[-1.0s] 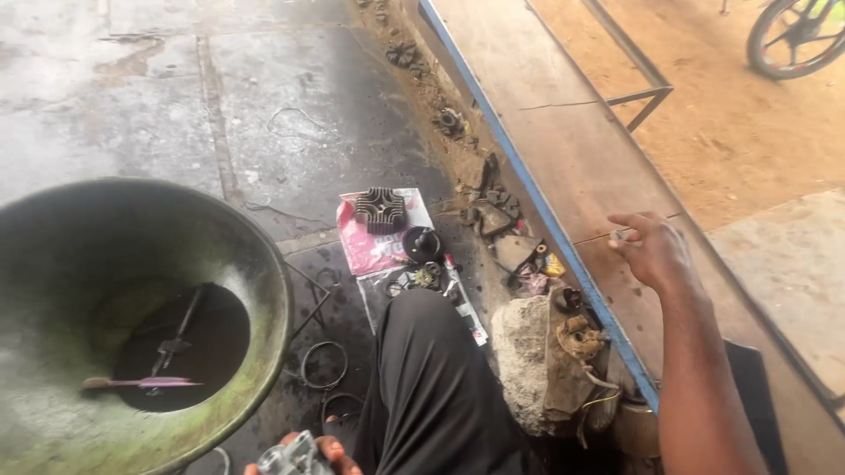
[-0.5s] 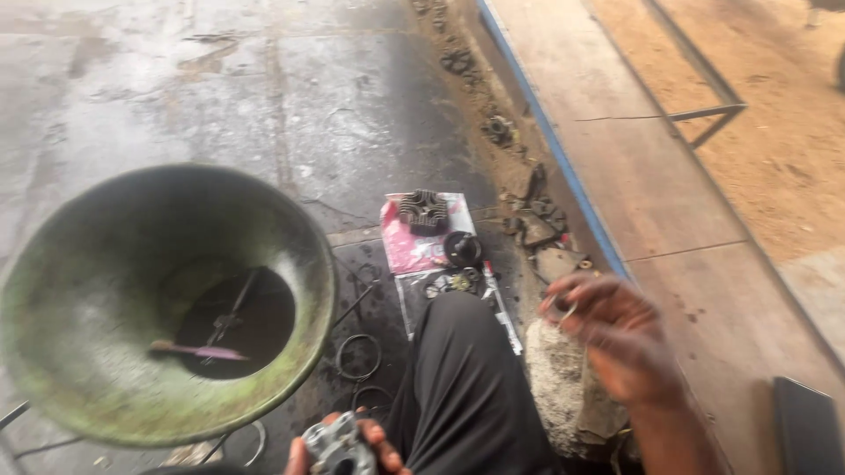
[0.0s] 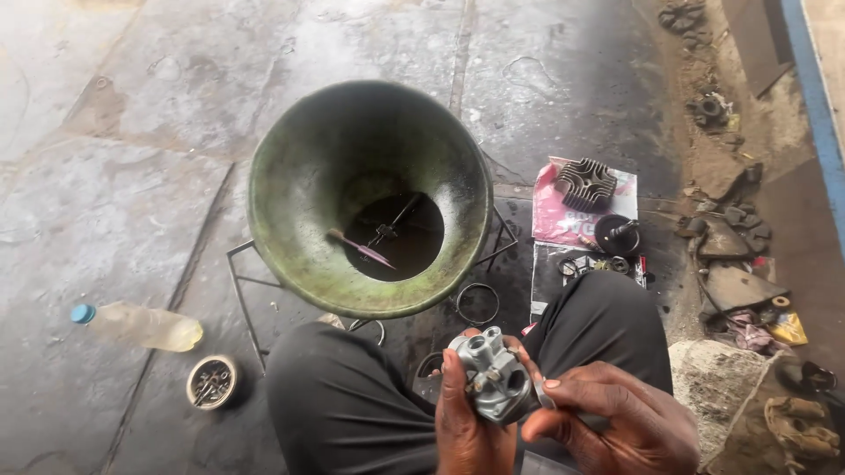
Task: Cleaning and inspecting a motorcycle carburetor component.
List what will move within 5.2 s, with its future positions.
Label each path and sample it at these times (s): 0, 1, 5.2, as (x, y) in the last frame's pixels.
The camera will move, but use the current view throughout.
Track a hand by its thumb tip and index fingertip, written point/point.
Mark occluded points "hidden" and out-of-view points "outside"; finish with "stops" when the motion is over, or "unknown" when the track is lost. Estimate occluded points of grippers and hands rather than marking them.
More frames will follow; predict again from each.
silver carburetor body: (494, 376) (485, 381) (616, 316)
small metal ring: (544, 395) (523, 400) hidden
left hand: (443, 352)/(491, 337) (430, 383)/(472, 345) unknown
right hand: (529, 419)/(548, 387) (526, 426)/(536, 387) (652, 301)/(659, 310)

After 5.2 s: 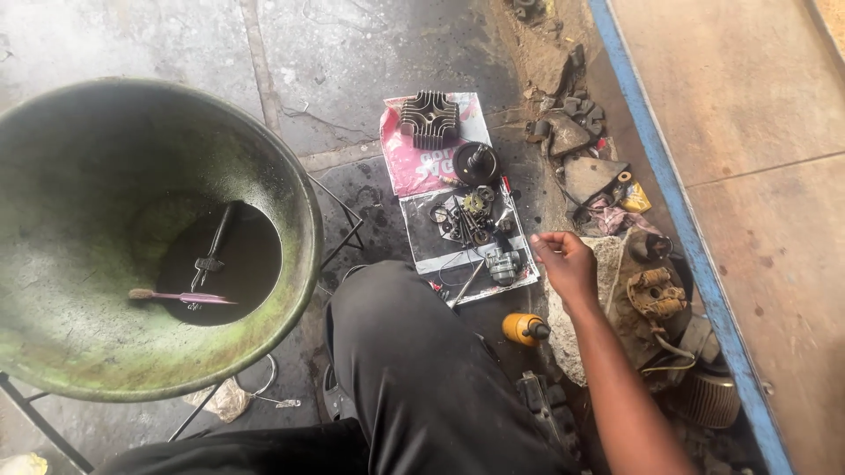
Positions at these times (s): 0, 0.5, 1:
right hand: (530, 241)/(540, 245) (420, 411)/(404, 296) unknown

